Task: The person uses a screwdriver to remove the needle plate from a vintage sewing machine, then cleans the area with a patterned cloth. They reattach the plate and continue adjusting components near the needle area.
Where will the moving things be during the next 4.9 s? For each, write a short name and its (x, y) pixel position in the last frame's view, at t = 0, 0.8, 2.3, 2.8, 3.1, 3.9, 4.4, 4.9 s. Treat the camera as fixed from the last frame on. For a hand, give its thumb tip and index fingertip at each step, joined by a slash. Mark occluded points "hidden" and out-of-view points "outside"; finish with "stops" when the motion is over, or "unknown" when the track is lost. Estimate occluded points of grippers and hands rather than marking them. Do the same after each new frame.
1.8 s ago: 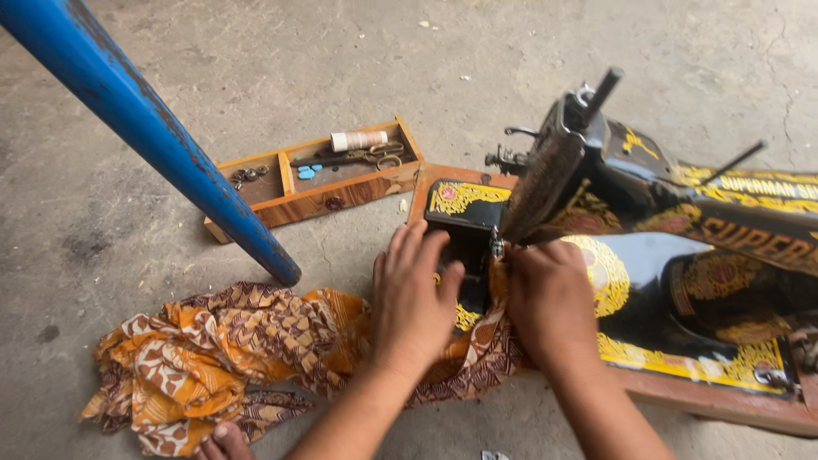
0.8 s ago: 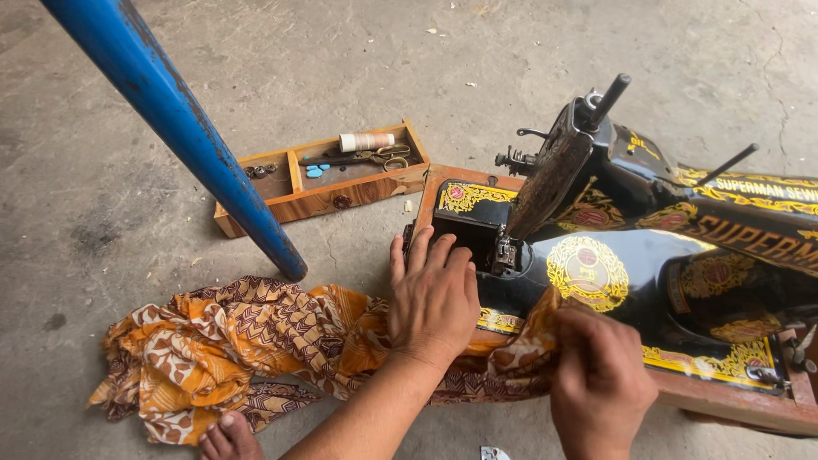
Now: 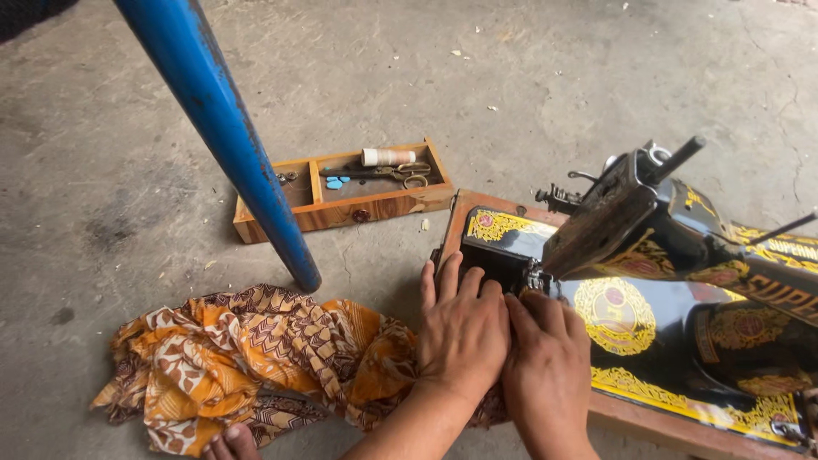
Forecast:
orange and brown patterned cloth: (291, 348) (297, 343) (349, 441) (411, 452) (432, 447) (327, 441) (313, 295) (340, 275)
yellow screwdriver: hidden hidden outside outside outside outside (591, 381) (546, 359)
left hand: (501, 300)/(491, 299) (506, 301)/(491, 302) outside outside outside (420, 327)/(408, 313) (509, 291)/(501, 285) (511, 293)/(509, 294)
right hand: (517, 324)/(518, 295) (602, 333)/(604, 315) outside outside outside outside (596, 409)/(615, 396) (559, 391)/(572, 386)

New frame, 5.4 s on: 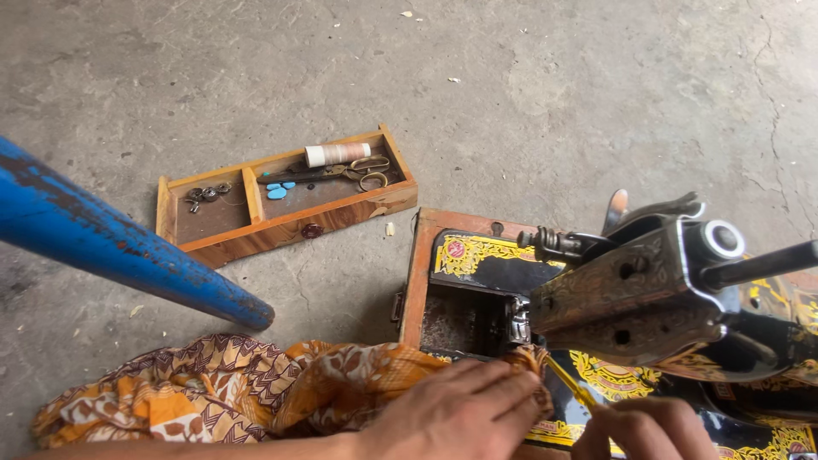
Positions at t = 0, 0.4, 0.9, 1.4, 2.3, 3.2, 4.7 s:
orange and brown patterned cloth: (288, 390) (245, 370) (247, 371) (228, 369) (255, 358) (248, 396) (210, 428)
yellow screwdriver: (582, 394) (607, 390) (607, 362) (572, 424) (560, 420) (568, 453) (531, 444)
left hand: (512, 437)/(520, 396) (468, 381)/(479, 370) (470, 370)/(484, 362) (425, 382)/(455, 374) (469, 342)/(498, 348) (484, 439)/(506, 349) (497, 410)/(499, 335)
right hand: (588, 410)/(603, 416) (629, 397)/(641, 390) (614, 358)/(621, 345) outside/(604, 429) (570, 441)/(586, 424) (560, 445)/(580, 432) (499, 439)/(513, 406)

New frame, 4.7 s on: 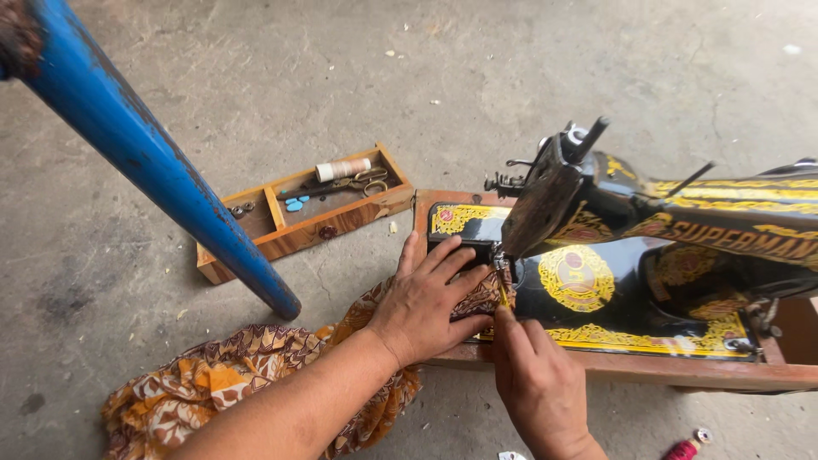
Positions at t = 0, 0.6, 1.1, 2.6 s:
orange and brown patterned cloth: (275, 358) (284, 347) (302, 350) (273, 347)
yellow screwdriver: (507, 310) (523, 306) (518, 300) (519, 293)
left hand: (490, 322)/(484, 269) (488, 330)/(500, 292) (483, 322)/(498, 285) (491, 335)/(493, 301)
right hand: (494, 344)/(500, 314) (519, 331)/(527, 313) (509, 327)/(518, 311) (504, 316)/(514, 302)

